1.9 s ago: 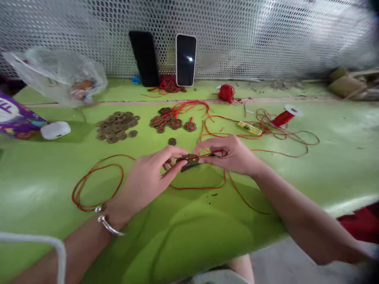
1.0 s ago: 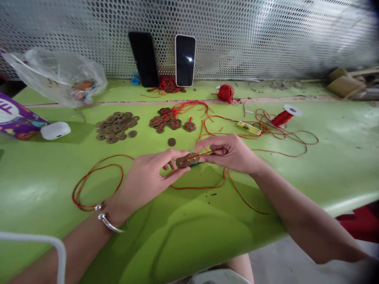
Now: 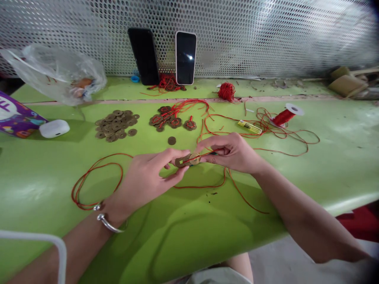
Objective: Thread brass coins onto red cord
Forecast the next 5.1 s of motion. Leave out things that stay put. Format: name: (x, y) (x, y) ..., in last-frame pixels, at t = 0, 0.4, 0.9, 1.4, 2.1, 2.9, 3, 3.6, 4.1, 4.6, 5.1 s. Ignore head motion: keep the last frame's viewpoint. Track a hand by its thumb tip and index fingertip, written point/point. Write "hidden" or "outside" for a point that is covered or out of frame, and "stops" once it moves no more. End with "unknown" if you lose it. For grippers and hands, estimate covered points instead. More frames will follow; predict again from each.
bunch of threaded brass coins: (187, 159) (186, 160) (186, 160) (185, 159) (184, 158) (183, 153) (184, 152) (183, 154) (171, 160) (167, 158) (127, 129)
long red cord: (204, 154) (204, 154) (204, 153) (204, 153) (203, 152) (201, 149) (201, 148) (199, 150) (192, 157) (189, 154) (182, 125)
left hand: (185, 168)/(188, 157) (185, 167)/(187, 157) (185, 168)/(187, 158) (184, 165)/(186, 155) (181, 164)/(188, 150) (187, 163)/(183, 146) (186, 162)/(184, 146) (185, 163)/(182, 147) (190, 162)/(184, 162) (188, 160)/(179, 159) (150, 129)/(143, 132)
right hand: (199, 162)/(196, 153) (198, 162)/(195, 153) (199, 161)/(195, 154) (198, 161)/(193, 153) (197, 160)/(192, 153) (194, 155)/(190, 149) (193, 155)/(190, 149) (194, 156)/(189, 150) (188, 161)/(180, 156) (184, 160)/(175, 153) (212, 124)/(208, 130)

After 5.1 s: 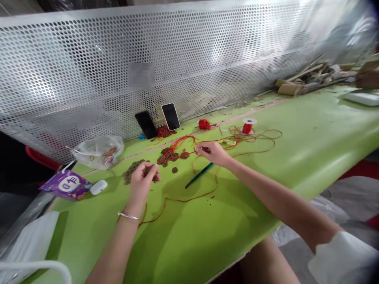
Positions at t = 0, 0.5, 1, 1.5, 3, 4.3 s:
bunch of threaded brass coins: (147, 170) (140, 168) (152, 176) (141, 178) (163, 179) (163, 179)
long red cord: (178, 157) (179, 149) (185, 156) (182, 151) (176, 173) (175, 173)
left hand: (160, 165)/(156, 169) (152, 164)/(147, 166) (163, 173)/(158, 175) (154, 174)/(149, 177) (173, 173)/(172, 179) (174, 174)/(174, 180)
right hand: (195, 150)/(196, 154) (207, 137)/(208, 141) (208, 136)/(209, 138) (209, 119)/(211, 130) (177, 173)/(172, 171) (179, 172)/(174, 168)

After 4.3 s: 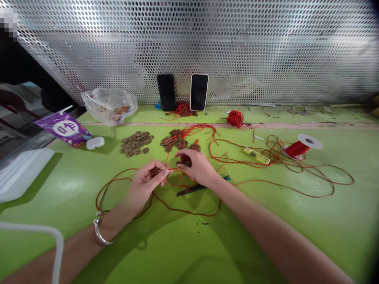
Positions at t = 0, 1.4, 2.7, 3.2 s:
long red cord: (172, 170) (177, 176) stops
single brass coin: (183, 159) (178, 161) (172, 165) (170, 165)
left hand: (169, 171)/(167, 177) (177, 175)/(173, 181) (175, 173)/(171, 179) (174, 172)/(171, 177)
right hand: (179, 166)/(175, 159) (181, 160)/(173, 157) (178, 165)/(169, 163) (175, 167)/(165, 164)

